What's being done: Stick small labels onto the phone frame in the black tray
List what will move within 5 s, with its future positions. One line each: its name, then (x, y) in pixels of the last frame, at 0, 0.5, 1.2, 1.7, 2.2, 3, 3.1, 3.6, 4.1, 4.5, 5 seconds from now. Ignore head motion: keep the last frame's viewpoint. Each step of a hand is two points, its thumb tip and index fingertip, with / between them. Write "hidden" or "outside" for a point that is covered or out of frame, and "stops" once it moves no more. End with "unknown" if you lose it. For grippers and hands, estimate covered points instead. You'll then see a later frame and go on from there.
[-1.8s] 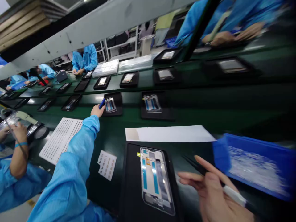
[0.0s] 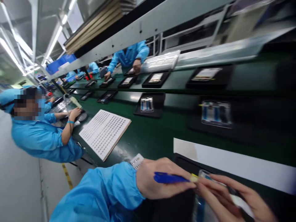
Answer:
blue pen-shaped applicator: (175, 178) (177, 158) (182, 157) (179, 153) (186, 166) (207, 181) (215, 185) (179, 152) (214, 205) outside hidden
black tweezers with white wrap: (198, 197) outside outside outside outside outside outside outside outside outside hidden
left hand: (194, 185)/(194, 182) (204, 172)/(183, 161) (202, 172)/(193, 163) (204, 170)/(185, 157) (203, 181)/(203, 177) (219, 190)/(221, 189) (222, 192)/(222, 190) (197, 166)/(202, 173) (201, 189)/(214, 191) outside unknown

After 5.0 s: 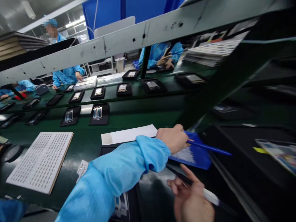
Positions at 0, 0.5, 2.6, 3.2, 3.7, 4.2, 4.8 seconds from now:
blue pen-shaped applicator: (206, 147) (117, 124) (111, 144) outside (90, 142) (120, 154) (117, 152)
black tweezers with white wrap: (203, 191) (159, 144) hidden hidden (139, 159) (135, 160) (139, 160)
left hand: (185, 141)/(190, 140) (117, 128)/(117, 130) (106, 143)/(111, 139) outside (90, 144)/(92, 144) (118, 158)/(115, 160) (117, 157)/(119, 158)
right hand: (198, 177)/(181, 166) (146, 138)/(143, 139) unknown

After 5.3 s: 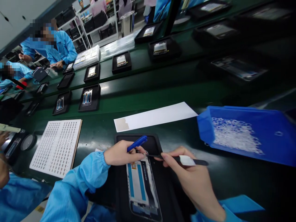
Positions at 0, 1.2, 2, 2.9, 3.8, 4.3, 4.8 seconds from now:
blue pen-shaped applicator: (136, 144) (136, 144) (147, 176) (146, 180) (135, 153) (123, 142) (133, 154)
black tweezers with white wrap: (183, 160) (190, 169) (171, 172) (168, 179) (167, 185) (184, 167) (188, 158)
left hand: (145, 157)/(144, 156) (143, 153)/(143, 156) (143, 157)/(145, 157) (144, 161)/(148, 160) (144, 163)/(145, 165) (145, 153)/(139, 144) (151, 166)/(156, 157)
right hand: (161, 151)/(167, 161) (165, 157)/(170, 163) (153, 159)/(149, 159) (156, 164)/(154, 173) (155, 165)/(153, 174) (156, 158)/(159, 164) (161, 151)/(157, 151)

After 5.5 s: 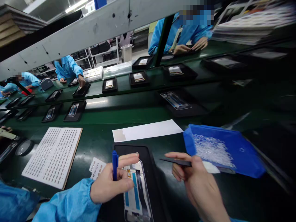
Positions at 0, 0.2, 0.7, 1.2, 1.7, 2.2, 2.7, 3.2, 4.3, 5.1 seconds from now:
blue pen-shaped applicator: (115, 165) (113, 174) (116, 178) (118, 180) (120, 180) (107, 158) (130, 173) (132, 178) (132, 177) (128, 175)
black tweezers with white wrap: (199, 165) (181, 169) (170, 166) (173, 169) (171, 170) (163, 164) (158, 160) (156, 159) (162, 161) (154, 166)
left hand: (136, 183)/(140, 160) (132, 192)/(137, 167) (135, 195)/(139, 169) (140, 200)/(140, 171) (141, 202)/(141, 172) (124, 161)/(125, 158) (130, 171)/(133, 160) (130, 174)/(134, 163) (130, 172)/(134, 161) (128, 173)/(132, 159)
right hand: (189, 150)/(167, 156) (163, 157)/(153, 155) (155, 159)/(150, 162) (153, 162)/(156, 165) (151, 162)/(154, 166) (149, 160)/(150, 165) (144, 157)/(147, 163) (144, 156)/(149, 168) (147, 157)/(150, 166) (140, 162)/(141, 163)

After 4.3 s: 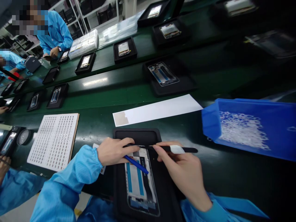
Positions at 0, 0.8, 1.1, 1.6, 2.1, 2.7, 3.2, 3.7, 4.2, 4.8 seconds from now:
blue pen-shaped applicator: (136, 164) (131, 162) (111, 166) (96, 163) (81, 89) (90, 163) (73, 163) (85, 153) (89, 154) (83, 159)
black tweezers with white wrap: (173, 149) (163, 155) (217, 174) (193, 170) (193, 166) (121, 165) (115, 167) (105, 161) (106, 162) (125, 162)
black tray with phone frame: (141, 176) (141, 176) (141, 176) (128, 164) (92, 89) (79, 91) stops
small white label sheet: (99, 160) (99, 160) (99, 160) (99, 160) (99, 160) (93, 166) (88, 170) (97, 163) (99, 161) (94, 151)
left hand: (133, 159)/(137, 147) (131, 160)/(135, 145) (117, 161)/(118, 151) (104, 166)/(107, 151) (89, 88)/(89, 92) (94, 163)/(96, 158) (69, 154)/(83, 165) (94, 150)/(93, 148) (97, 150)/(95, 155) (96, 159)/(96, 156)
right hand: (155, 146)/(157, 153) (145, 151)/(146, 150) (188, 158)/(183, 151) (176, 157)/(168, 146) (177, 156)/(172, 151) (120, 163)/(108, 161) (111, 165)/(105, 162) (113, 169)/(102, 168) (113, 169)/(102, 168) (110, 158)/(114, 152)

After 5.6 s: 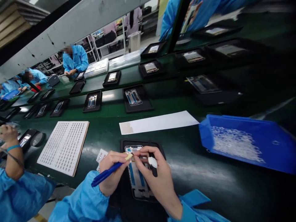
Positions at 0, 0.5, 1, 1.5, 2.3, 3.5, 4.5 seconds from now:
blue pen-shaped applicator: (111, 170) (114, 150) (113, 145) (121, 144) (133, 149) (113, 142) (142, 193)
black tweezers with white wrap: (153, 163) (194, 159) (167, 160) (150, 154) (159, 161) (149, 165) (164, 162)
left hand: (127, 160)/(125, 163) (127, 151)/(120, 151) (128, 146)/(123, 146) (133, 147)/(130, 145) (140, 151)/(141, 150) (124, 144)/(120, 146) (133, 164)/(133, 165)
right hand: (137, 155)/(140, 153) (173, 146)/(180, 144) (160, 150)/(156, 150) (151, 156)/(141, 146) (149, 157)/(147, 151) (153, 160)/(139, 155) (147, 156)/(151, 160)

